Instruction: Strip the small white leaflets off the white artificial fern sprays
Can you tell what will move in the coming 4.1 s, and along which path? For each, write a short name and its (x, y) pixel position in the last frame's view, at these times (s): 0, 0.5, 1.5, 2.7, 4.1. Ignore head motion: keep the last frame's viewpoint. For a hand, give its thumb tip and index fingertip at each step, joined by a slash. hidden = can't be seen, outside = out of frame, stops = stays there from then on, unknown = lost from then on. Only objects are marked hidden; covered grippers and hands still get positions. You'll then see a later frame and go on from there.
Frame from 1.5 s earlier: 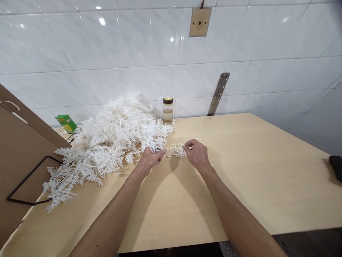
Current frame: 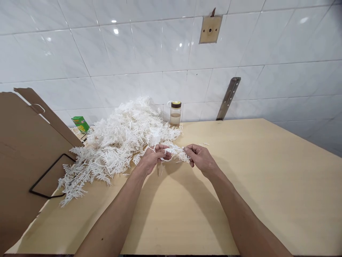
white artificial fern spray: (174, 152) (178, 154) (173, 168) (170, 168) (172, 166)
left hand: (167, 151)/(167, 148) (179, 159)/(177, 149) (179, 160)/(178, 156) (178, 159)/(174, 164) (178, 154)/(173, 160)
right hand: (185, 148)/(186, 154) (186, 146)/(188, 153) (177, 155)/(179, 158) (181, 158)/(179, 161) (179, 155)/(179, 159)

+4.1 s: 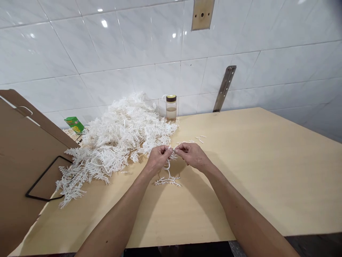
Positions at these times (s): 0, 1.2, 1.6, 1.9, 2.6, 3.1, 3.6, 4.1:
right hand: (176, 150)/(176, 154) (192, 144)/(191, 145) (174, 151)/(172, 152) (175, 150)/(173, 154) (183, 148)/(181, 151) (173, 151)/(174, 155) stops

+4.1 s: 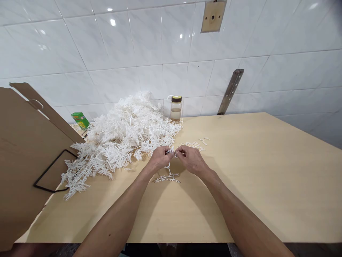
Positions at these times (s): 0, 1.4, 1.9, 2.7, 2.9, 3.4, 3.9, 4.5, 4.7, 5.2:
white artificial fern spray: (170, 162) (172, 162) (172, 162) (173, 163) (174, 161) (172, 161) (173, 161) (175, 161) (178, 160) (187, 152)
left hand: (174, 154)/(170, 158) (177, 152)/(170, 157) (175, 153)/(170, 158) (173, 153)/(172, 157) (176, 150)/(172, 156) (176, 149)/(171, 155) (173, 149)/(172, 153) (178, 152)/(177, 153) (177, 150)/(174, 145) (181, 152)/(180, 155)
right hand: (178, 153)/(176, 155) (179, 154)/(177, 158) (179, 155)/(177, 157) (180, 154)/(179, 158) (191, 148)/(189, 150) (178, 152)/(176, 154) (179, 152)/(179, 156) (179, 148)/(179, 153) (181, 148)/(183, 153) (194, 138)/(196, 141)

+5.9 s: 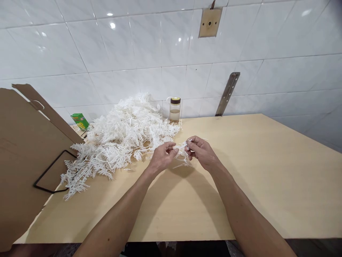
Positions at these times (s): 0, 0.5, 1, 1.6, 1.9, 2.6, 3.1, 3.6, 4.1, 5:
white artificial fern spray: (181, 153) (183, 155) (184, 165) (195, 174) (180, 161) (178, 159) stops
left hand: (178, 150)/(176, 145) (186, 153)/(181, 158) (188, 163)/(178, 167) (200, 173)/(191, 176) (183, 156)/(175, 158) (179, 151)/(173, 153) (180, 151)/(173, 151) (180, 151)/(171, 157) (177, 154)/(173, 158) (179, 151)/(170, 157)
right hand: (187, 142)/(188, 145) (185, 143)/(188, 147) (186, 156)/(189, 156) (190, 161)/(193, 164) (182, 154)/(185, 157) (181, 157)/(181, 159) (180, 156)/(182, 160) (181, 152)/(180, 155) (181, 155)/(180, 158) (180, 153)/(177, 156)

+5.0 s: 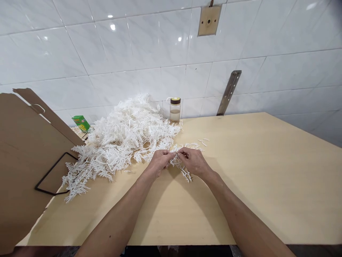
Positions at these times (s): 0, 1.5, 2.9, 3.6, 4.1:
right hand: (180, 154)/(178, 157) (177, 155)/(176, 159) (178, 155)/(177, 158) (197, 145)/(196, 146) (177, 154)/(177, 156)

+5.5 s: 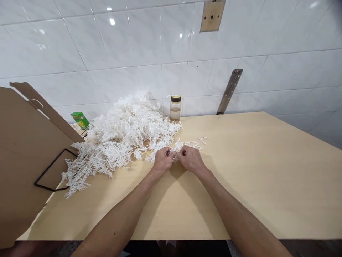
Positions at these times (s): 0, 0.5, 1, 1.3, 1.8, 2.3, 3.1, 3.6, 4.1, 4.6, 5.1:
white artificial fern spray: (175, 152) (177, 153) (174, 151) (174, 151) (173, 150) (175, 149) (173, 147) (171, 148) (171, 148) (171, 149) (168, 146)
left hand: (175, 152)/(172, 156) (176, 148)/(171, 154) (178, 149)/(172, 154) (176, 150)/(172, 154) (172, 151)/(169, 155) (175, 149)/(168, 154) (176, 148)/(170, 153) (173, 150)/(166, 155) (173, 147)/(168, 152) stops
right hand: (180, 154)/(181, 158) (196, 143)/(197, 143) (178, 152)/(176, 157) (177, 153)/(176, 158) (175, 154)/(176, 159) (193, 140)/(194, 142) (176, 152)/(175, 155) (172, 158)/(171, 162) (189, 145)/(190, 147) (173, 154)/(173, 154) (173, 153)/(174, 158)

